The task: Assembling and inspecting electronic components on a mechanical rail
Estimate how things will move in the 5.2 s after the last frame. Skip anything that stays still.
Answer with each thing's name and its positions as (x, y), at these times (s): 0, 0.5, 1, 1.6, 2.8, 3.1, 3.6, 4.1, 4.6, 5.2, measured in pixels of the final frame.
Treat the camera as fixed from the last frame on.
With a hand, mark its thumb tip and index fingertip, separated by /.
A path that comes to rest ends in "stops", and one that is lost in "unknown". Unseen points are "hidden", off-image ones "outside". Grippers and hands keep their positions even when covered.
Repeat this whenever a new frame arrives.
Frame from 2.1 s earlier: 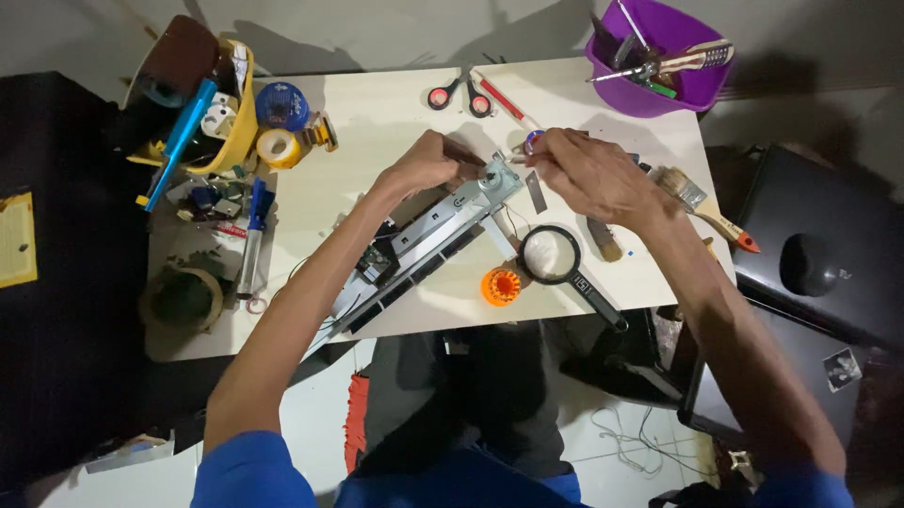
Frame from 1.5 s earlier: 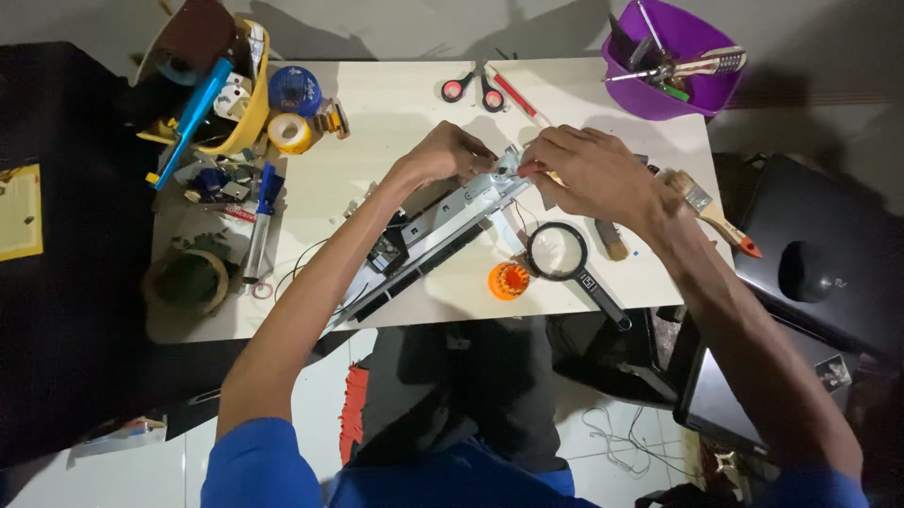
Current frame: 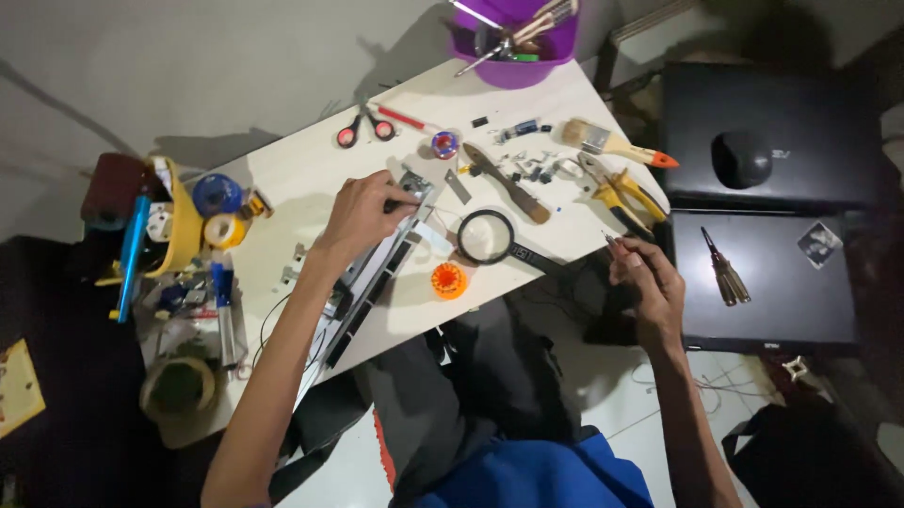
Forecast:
small screwdriver with red-amber handle: (616, 247) (616, 258) (648, 273) (749, 268) (622, 302) (626, 278) (588, 236) (584, 245) (565, 249) (558, 252)
screwdriver with amber handle and red collar: (725, 272) (725, 272) (725, 272) (725, 262) (597, 291) (604, 265) (572, 223) (580, 226) stops
left hand: (412, 211)/(415, 206) (412, 210)/(416, 204) (414, 210)/(411, 203) (416, 209)/(417, 200) (589, 269)/(588, 273) (567, 271)/(559, 278) (549, 272)/(559, 268) (554, 247)/(560, 243) (553, 242)/(551, 233) (543, 239)/(545, 234)
right hand: (635, 255)/(624, 244) (630, 267)/(616, 257) (660, 280)/(644, 272) (729, 282)/(754, 271) (599, 312)/(605, 310) (608, 286)/(625, 296) (583, 241)/(586, 231) (590, 245)/(577, 228) (572, 249)/(557, 222) (565, 252)/(551, 231)

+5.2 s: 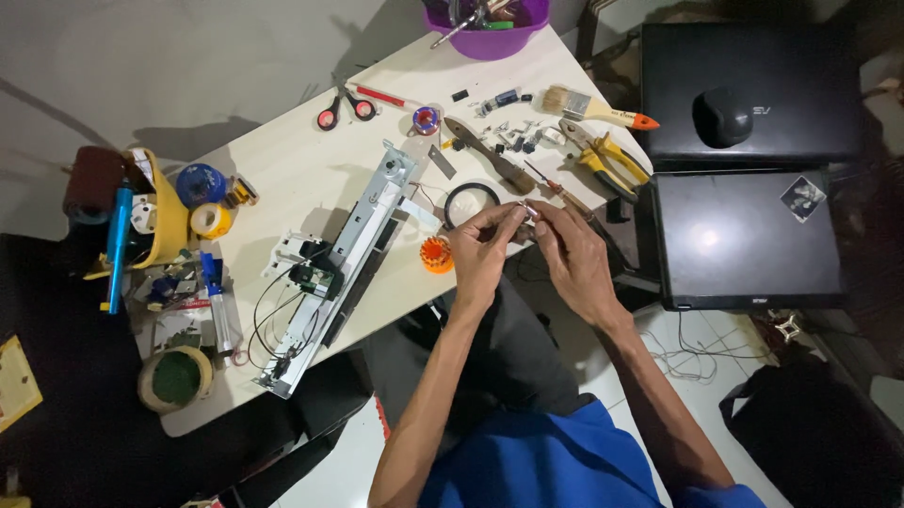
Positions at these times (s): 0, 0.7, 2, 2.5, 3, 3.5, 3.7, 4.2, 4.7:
small screwdriver with red-amber handle: (537, 217) (529, 204) (530, 203) (484, 191) (438, 197) (431, 197) (424, 192) (442, 170) (441, 166)
small dark metal motor: hidden (368, 192) (373, 173) (378, 198) (393, 202) (393, 201) (384, 197) (373, 191) (374, 191)
left hand: (523, 207)/(525, 202) (387, 181)/(386, 171) (389, 175)/(386, 168) (408, 193)/(401, 183) (417, 205)/(407, 179) (413, 209)/(405, 180) (410, 204)/(399, 176) (399, 190)/(384, 169) (398, 185)/(387, 173)
right hand: (543, 217)/(530, 197) (540, 207)/(529, 195) (544, 207)/(532, 194) (492, 195)/(482, 189) (445, 198)/(429, 191) (435, 197)/(422, 195) (430, 193)/(416, 187) (423, 175)/(411, 169) (419, 174)/(411, 165)

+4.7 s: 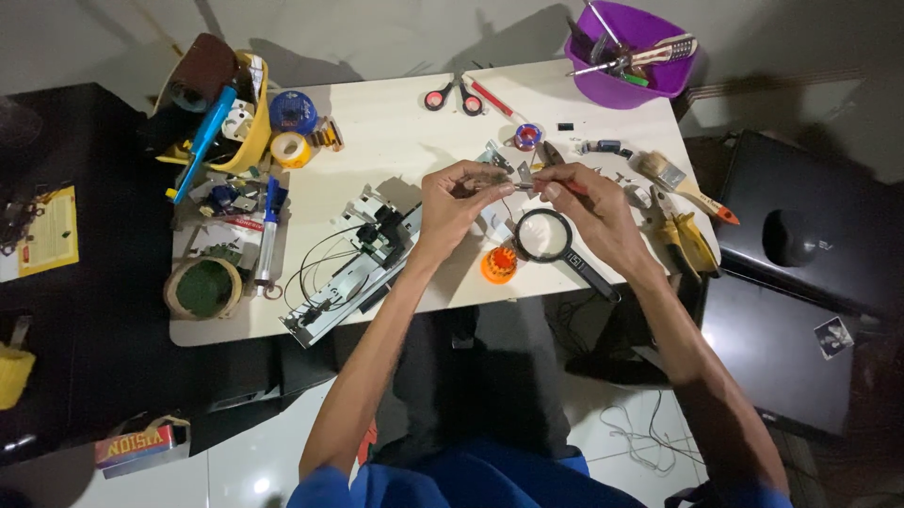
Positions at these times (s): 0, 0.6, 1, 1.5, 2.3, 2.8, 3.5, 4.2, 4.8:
small screwdriver with red-amber handle: (568, 185) (560, 172) (513, 159) hidden hidden hidden hidden hidden hidden
small dark metal motor: (484, 183) (427, 145) (457, 161) (460, 158) stops
left hand: (511, 187)/(504, 171) (460, 142)/(459, 130) (467, 167)/(464, 169) (471, 165)/(480, 161) (470, 165)/(480, 162) (472, 166)/(481, 162) (470, 167)/(475, 154) (471, 172)/(473, 163) (474, 168)/(477, 161)
right hand: (545, 184)/(536, 173) (539, 177)/(532, 161) (511, 163)/(497, 157) (486, 160)/(484, 158) (486, 161)/(489, 160) (486, 163)/(493, 164) (484, 158)/(487, 154) (481, 156)/(486, 146) (477, 159)/(481, 143)

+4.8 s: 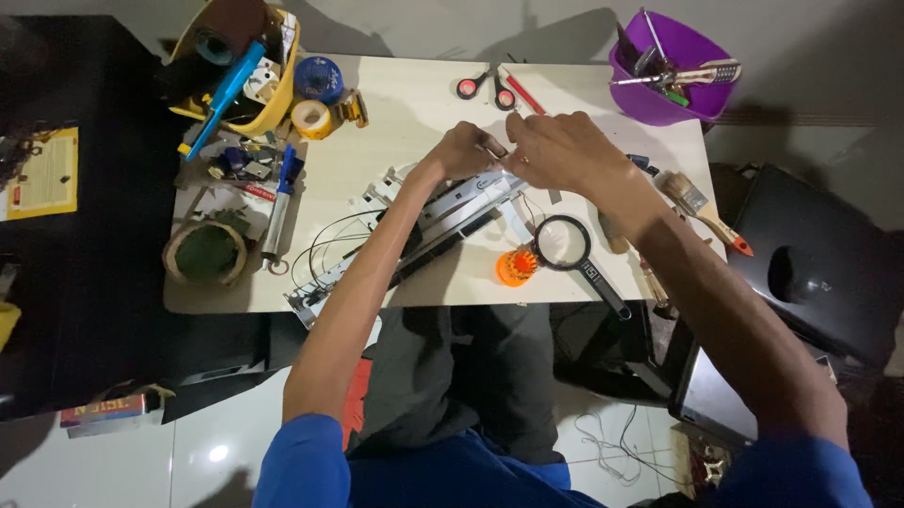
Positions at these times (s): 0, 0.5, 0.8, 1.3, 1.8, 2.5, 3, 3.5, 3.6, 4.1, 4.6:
small screwdriver with red-amber handle: hidden hidden hidden hidden hidden hidden hidden (671, 207) (680, 230) (649, 248) (628, 245)
small dark metal motor: (490, 145) (491, 146) (491, 148) (489, 148) (492, 148) (492, 148) (495, 150) (490, 140) (512, 171) (511, 276) (500, 274)
left hand: (503, 165)/(506, 158) (504, 169)/(505, 161) (501, 165)/(506, 160) (497, 168)/(500, 161) (497, 168)/(504, 160) (498, 169)/(507, 161) (503, 168)/(506, 157) (514, 139)/(526, 112) (525, 169)/(539, 149) (523, 266)/(532, 260) (512, 262)/(520, 257)
right hand: (514, 157)/(519, 141) (518, 160)/(523, 146) (515, 155)/(516, 144) (512, 155)/(529, 154) (513, 160)/(523, 148) (511, 166)/(520, 164) (527, 152)/(533, 155) (670, 209)/(664, 194) (679, 236)/(669, 226) (633, 249)/(639, 231) (628, 243)/(617, 226)

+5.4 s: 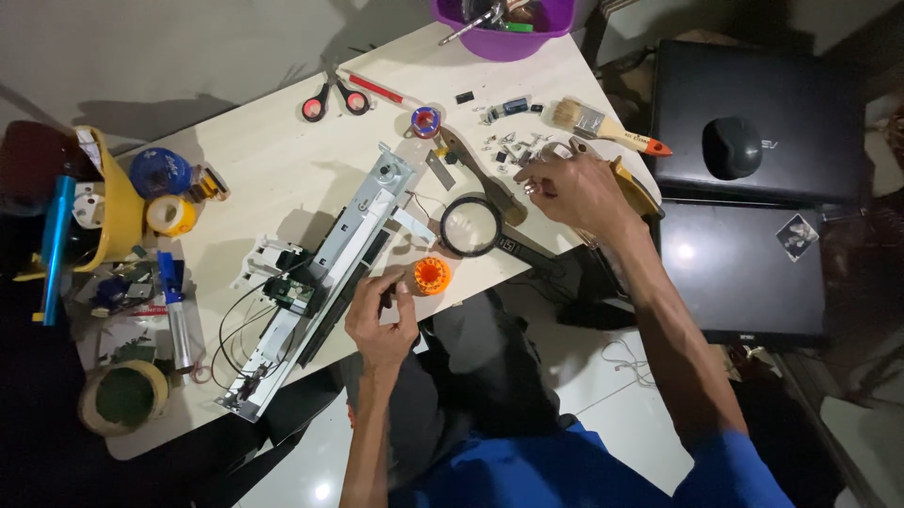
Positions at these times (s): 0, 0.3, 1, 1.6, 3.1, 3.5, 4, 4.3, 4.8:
small screwdriver with red-amber handle: (538, 188) (544, 190) (557, 181) (588, 196) (600, 203) (603, 202) (562, 199) (557, 200) (568, 222)
right hand: (540, 192)/(520, 179) (547, 191)/(525, 176) (530, 186)/(531, 174) (549, 193)/(555, 189) (563, 199)/(576, 175) (561, 194)/(571, 175) (541, 200)/(536, 180) (563, 195)/(553, 184) (558, 182)/(544, 169)

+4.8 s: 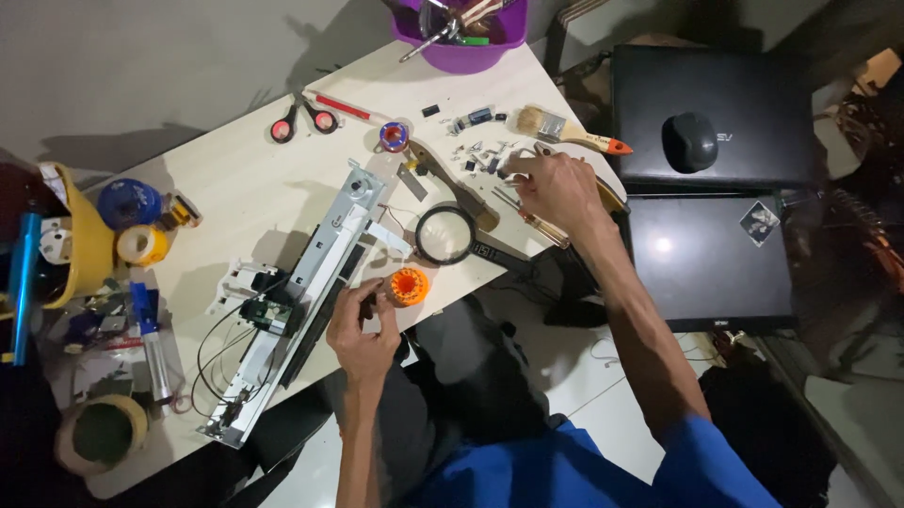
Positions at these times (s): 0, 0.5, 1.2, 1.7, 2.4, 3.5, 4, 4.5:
small screwdriver with red-amber handle: (541, 224) (541, 224) (541, 224) (541, 224) (541, 224) (524, 189) (512, 211) (469, 234)
small dark metal motor: (369, 306) (367, 306) (367, 307) (364, 307) (364, 308) (339, 310) (403, 237) (373, 262)
left hand: (374, 291)/(378, 279) (375, 292)/(374, 280) (373, 292)/(375, 280) (373, 293)/(376, 281) (373, 293)/(374, 282) (347, 293)/(358, 281) (446, 213)/(450, 215) (415, 236)/(418, 245)
right hand: (524, 184)/(510, 173) (517, 173)/(503, 163) (501, 157)/(490, 150) (490, 155)/(479, 153) (480, 149)/(467, 142) (460, 193)/(466, 176) (445, 222)/(450, 203) (426, 261)/(427, 223)

